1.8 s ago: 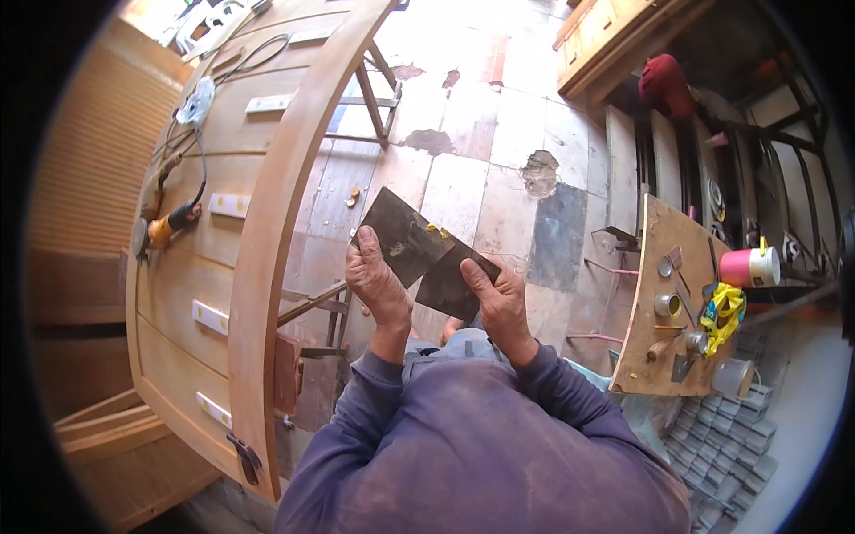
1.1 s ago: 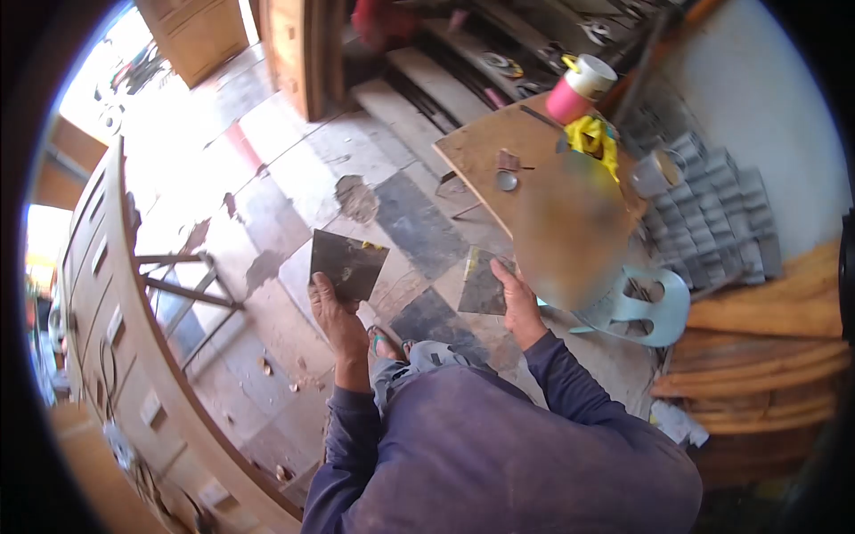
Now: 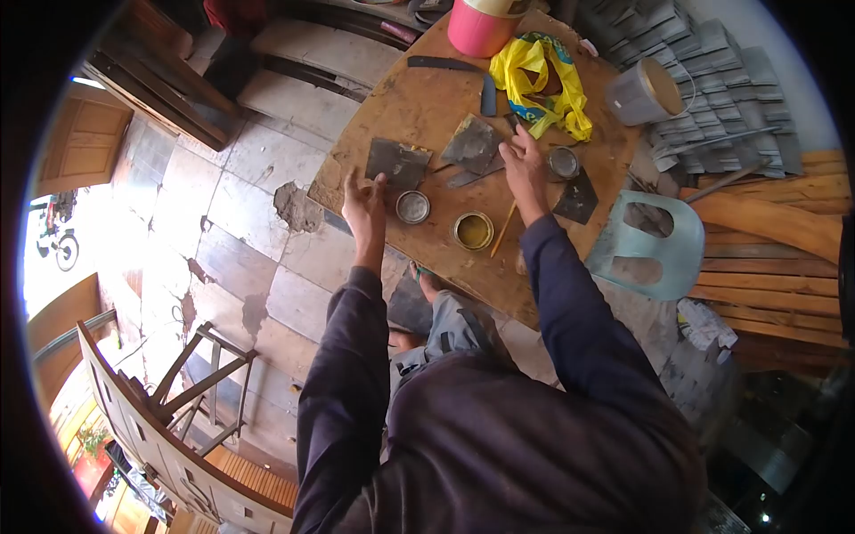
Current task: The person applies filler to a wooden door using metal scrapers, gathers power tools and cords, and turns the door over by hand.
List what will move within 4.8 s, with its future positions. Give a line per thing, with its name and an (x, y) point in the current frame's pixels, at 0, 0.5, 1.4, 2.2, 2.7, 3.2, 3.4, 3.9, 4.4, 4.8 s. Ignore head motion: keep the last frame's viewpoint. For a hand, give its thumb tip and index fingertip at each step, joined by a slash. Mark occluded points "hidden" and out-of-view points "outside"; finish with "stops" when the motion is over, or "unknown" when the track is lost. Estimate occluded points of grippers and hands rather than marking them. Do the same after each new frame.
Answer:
round metal can lid: (413, 207) (413, 225) hidden (458, 266) hidden hidden hidden hidden hidden hidden
left hand: (381, 178)/(362, 176) (427, 234)/(420, 218) (492, 270)/(477, 228) (406, 433)/(401, 430) (320, 518)/(312, 522) outside outside outside outside outside
right hand: (504, 143)/(517, 127) (564, 219)/(579, 205) (523, 232)/(540, 210) (454, 240)/(471, 218) (301, 361)/(310, 357) (246, 423)/(250, 415) (243, 443)/(251, 435) (296, 466)/(293, 457) (286, 488)/(277, 481) outside

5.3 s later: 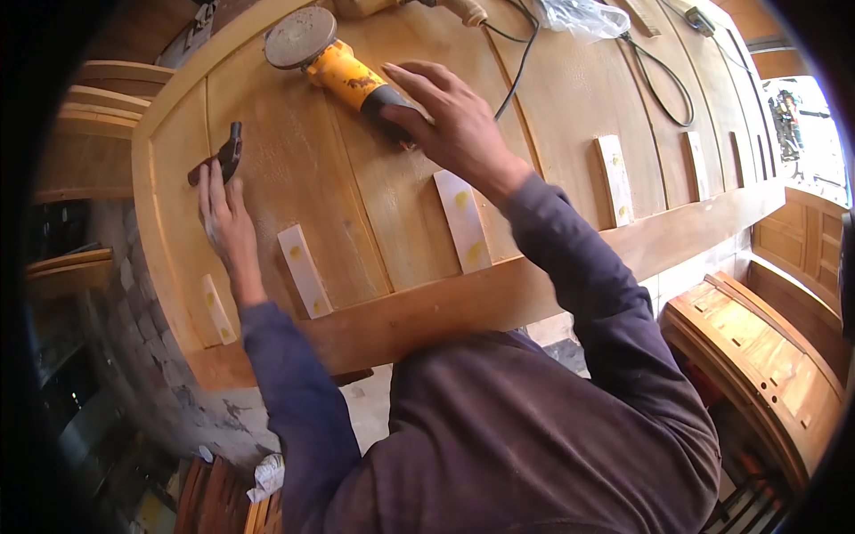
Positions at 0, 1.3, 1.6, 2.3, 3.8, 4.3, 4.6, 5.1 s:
claw hammer: (220, 158) (197, 190) (197, 190) (209, 161) (216, 149) stops
left hand: (238, 179)/(221, 161) (282, 277)/(271, 254) (294, 277)/(285, 254) (228, 172)/(212, 152) outside outside outside (381, 348)/(372, 344)
right hand: (389, 116)/(392, 66) (484, 261)/(502, 220) (485, 255)/(508, 212) (486, 254)/(518, 213) (540, 249)/(571, 223) (489, 273)/(524, 234) (487, 270)/(518, 232) (494, 268)/(506, 266)

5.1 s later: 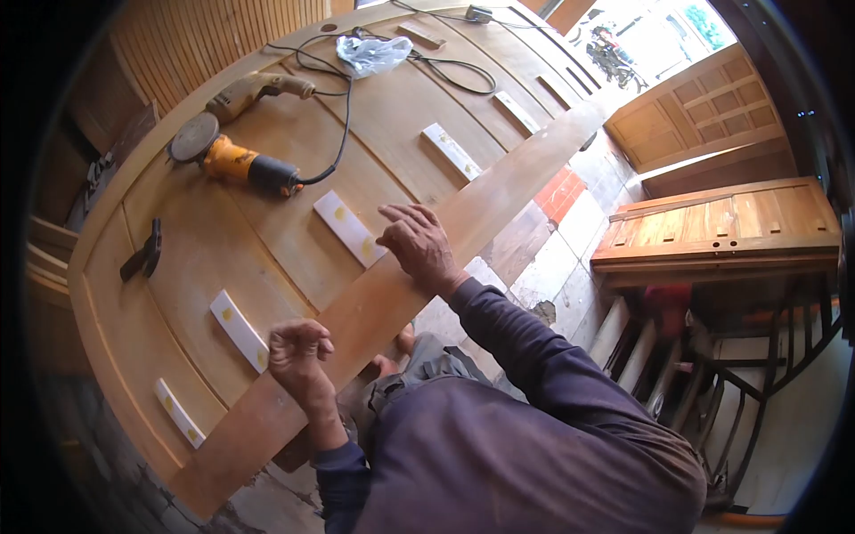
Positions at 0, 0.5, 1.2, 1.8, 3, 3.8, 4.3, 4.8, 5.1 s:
left hand: (312, 325)/(307, 331) (316, 313)/(322, 323) (300, 302)/(312, 315) (281, 312)/(291, 322) (526, 107)/(515, 96) (522, 109)/(500, 98) (527, 143)/(507, 132) (526, 145)/(507, 132) (538, 153)/(520, 135)
right hand: (382, 243)/(390, 235) (396, 261)/(409, 251) (578, 257)/(580, 256) (571, 207)/(576, 208) (578, 114)/(582, 98) (576, 118)/(578, 101) (573, 120)/(573, 104) (577, 119)/(574, 114) (576, 117)/(576, 119)

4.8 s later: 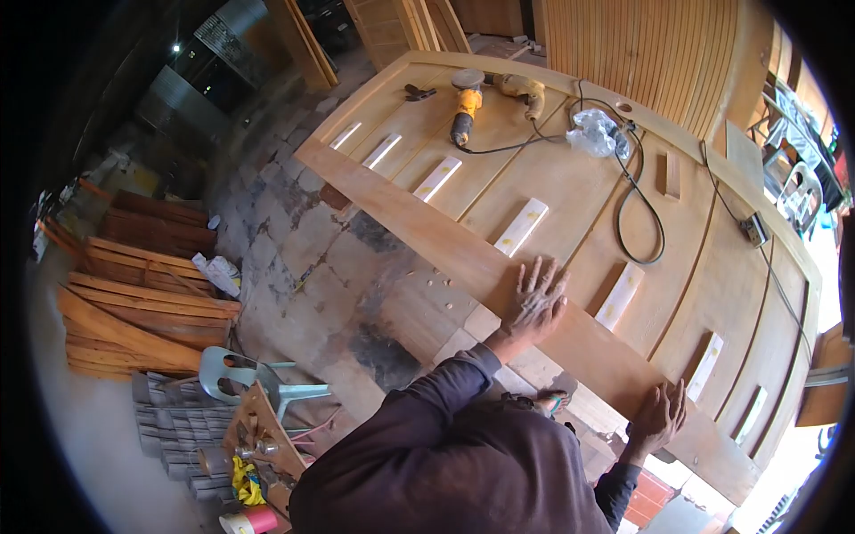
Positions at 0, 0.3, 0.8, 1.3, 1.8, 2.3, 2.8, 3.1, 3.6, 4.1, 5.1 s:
clear plastic bag: (597, 133) (597, 133) (597, 133) (597, 133) (597, 133) (597, 133) (609, 134) (604, 109) (575, 109) (538, 339) (245, 399)
left hand: (564, 300)/(566, 270) (556, 315)/(565, 282) (525, 344)/(549, 328) (467, 132)/(460, 124) (476, 120)/(453, 111) (538, 140)/(521, 106) (609, 122)/(606, 114) (605, 93)/(609, 94) (572, 106)/(582, 99) (551, 333)/(568, 325) (443, 396)/(455, 414)
right hand: (657, 392)/(665, 387) (664, 395)/(664, 398) (679, 408)/(685, 399) (675, 402)/(679, 402) (677, 398)/(678, 397) (666, 386)/(676, 386) (667, 386)/(676, 389) (669, 387)/(677, 388) (666, 395)/(677, 392) (461, 367)/(521, 401) (250, 397)/(254, 392)

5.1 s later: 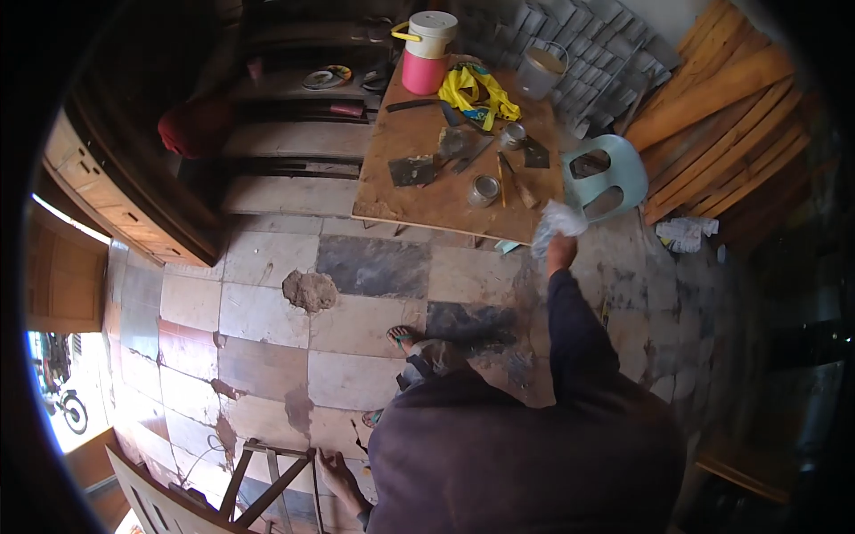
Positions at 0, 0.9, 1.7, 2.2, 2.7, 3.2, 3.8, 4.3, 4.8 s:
clear plastic bag: (557, 227) (542, 164) hidden hidden hidden hidden hidden hidden hidden
left hand: (338, 455)/(317, 446) (351, 460)/(329, 464) outside outside outside outside outside outside outside
right hand: (554, 231)/(554, 240) (493, 203)/(496, 184) (318, 353)/(323, 347) (305, 369)/(312, 363) (273, 376)/(279, 368) (294, 390)/(297, 383) (286, 432)/(290, 423) (262, 426)/(267, 422) (198, 422)/(205, 415)

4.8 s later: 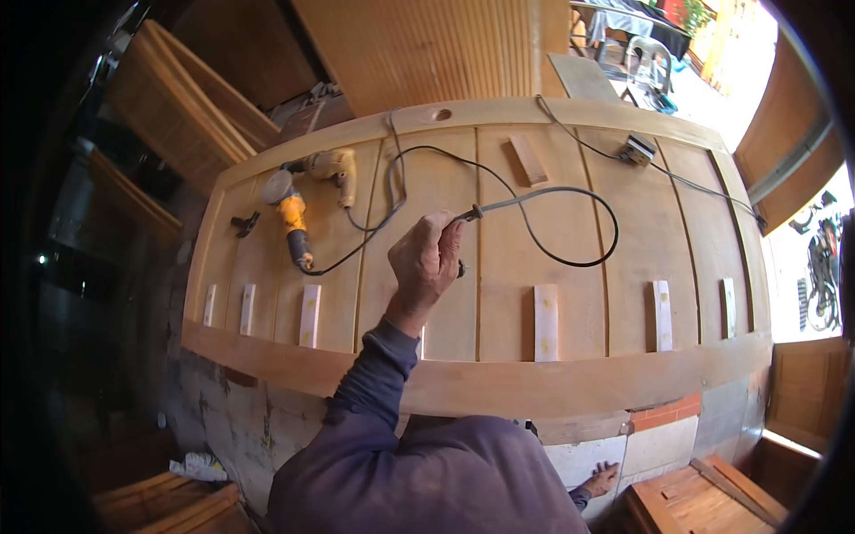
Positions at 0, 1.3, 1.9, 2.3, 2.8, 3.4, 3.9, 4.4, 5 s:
tan electric drill: (333, 166) (330, 163) (332, 157) (330, 165) (336, 161) (557, 352) (578, 456) (574, 461) (558, 438)
black power cord with plug: (514, 200) (538, 252) (538, 252) (538, 252) (538, 252) (538, 252) (538, 252) (538, 252) (533, 257)
left hand: (464, 222)/(456, 220) (338, 146)/(345, 147) (342, 134)/(348, 139) (333, 148)/(326, 146) (336, 139)/(300, 147) (534, 403)/(546, 282) (413, 202)/(409, 195) (409, 206)/(404, 209) (400, 230)/(405, 214)
right hand: (617, 465)/(612, 462) (624, 476)/(628, 472) (604, 489)/(611, 489) (601, 495)/(605, 494) (662, 444)/(673, 434) (563, 381)/(557, 326) (595, 485)/(610, 409) (589, 492)/(605, 419) (576, 463)/(578, 388)

